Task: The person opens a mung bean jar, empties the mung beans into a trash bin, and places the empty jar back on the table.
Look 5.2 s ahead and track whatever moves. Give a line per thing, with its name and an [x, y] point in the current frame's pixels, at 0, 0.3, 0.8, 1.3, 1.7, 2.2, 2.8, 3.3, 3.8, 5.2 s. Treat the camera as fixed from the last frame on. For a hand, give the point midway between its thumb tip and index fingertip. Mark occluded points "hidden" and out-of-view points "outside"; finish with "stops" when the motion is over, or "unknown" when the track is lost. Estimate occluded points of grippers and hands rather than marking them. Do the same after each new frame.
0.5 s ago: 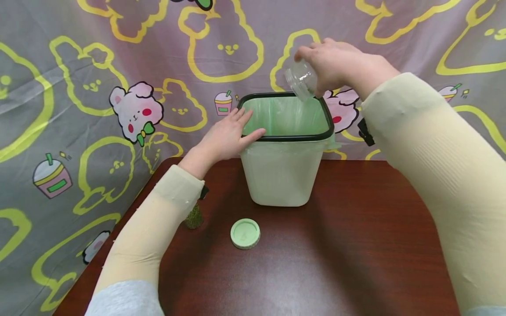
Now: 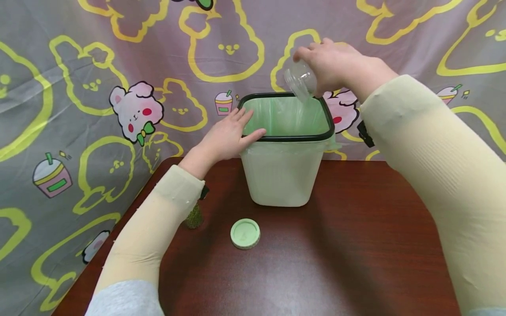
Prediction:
wide clear plastic jar: [302, 80] [302, 76] [303, 78] [300, 73] [302, 79] [299, 71] [300, 77] [307, 80] [307, 81] [307, 69]

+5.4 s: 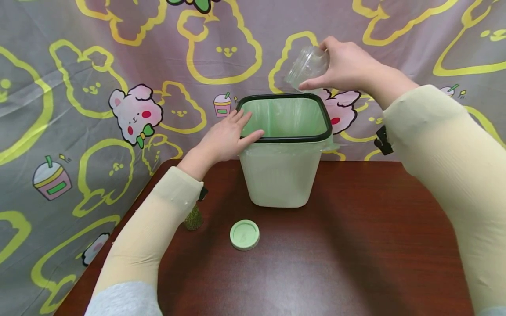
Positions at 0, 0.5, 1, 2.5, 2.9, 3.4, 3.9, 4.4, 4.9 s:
wide clear plastic jar: [308, 68] [324, 60] [342, 63] [375, 166] [371, 181] [370, 191] [366, 198] stops
right hand: [312, 65] [328, 58] [343, 62] [373, 165] [369, 180] [368, 190] [358, 199] stops

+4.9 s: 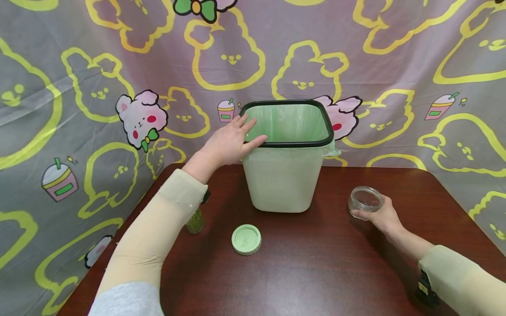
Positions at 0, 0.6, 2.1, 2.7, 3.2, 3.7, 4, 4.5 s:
right hand: [360, 203] [364, 185] [329, 187] [318, 188] [310, 192] [303, 197] [298, 200] [289, 202]

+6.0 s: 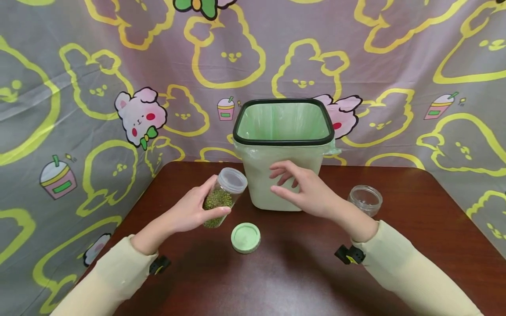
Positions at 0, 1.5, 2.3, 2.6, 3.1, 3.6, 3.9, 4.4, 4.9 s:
slim clear jar of mung beans: [222, 199] [241, 203] stops
translucent screw cap: [232, 180] [260, 191] stops
left hand: [228, 197] [250, 205] stops
right hand: [270, 181] [259, 193] stops

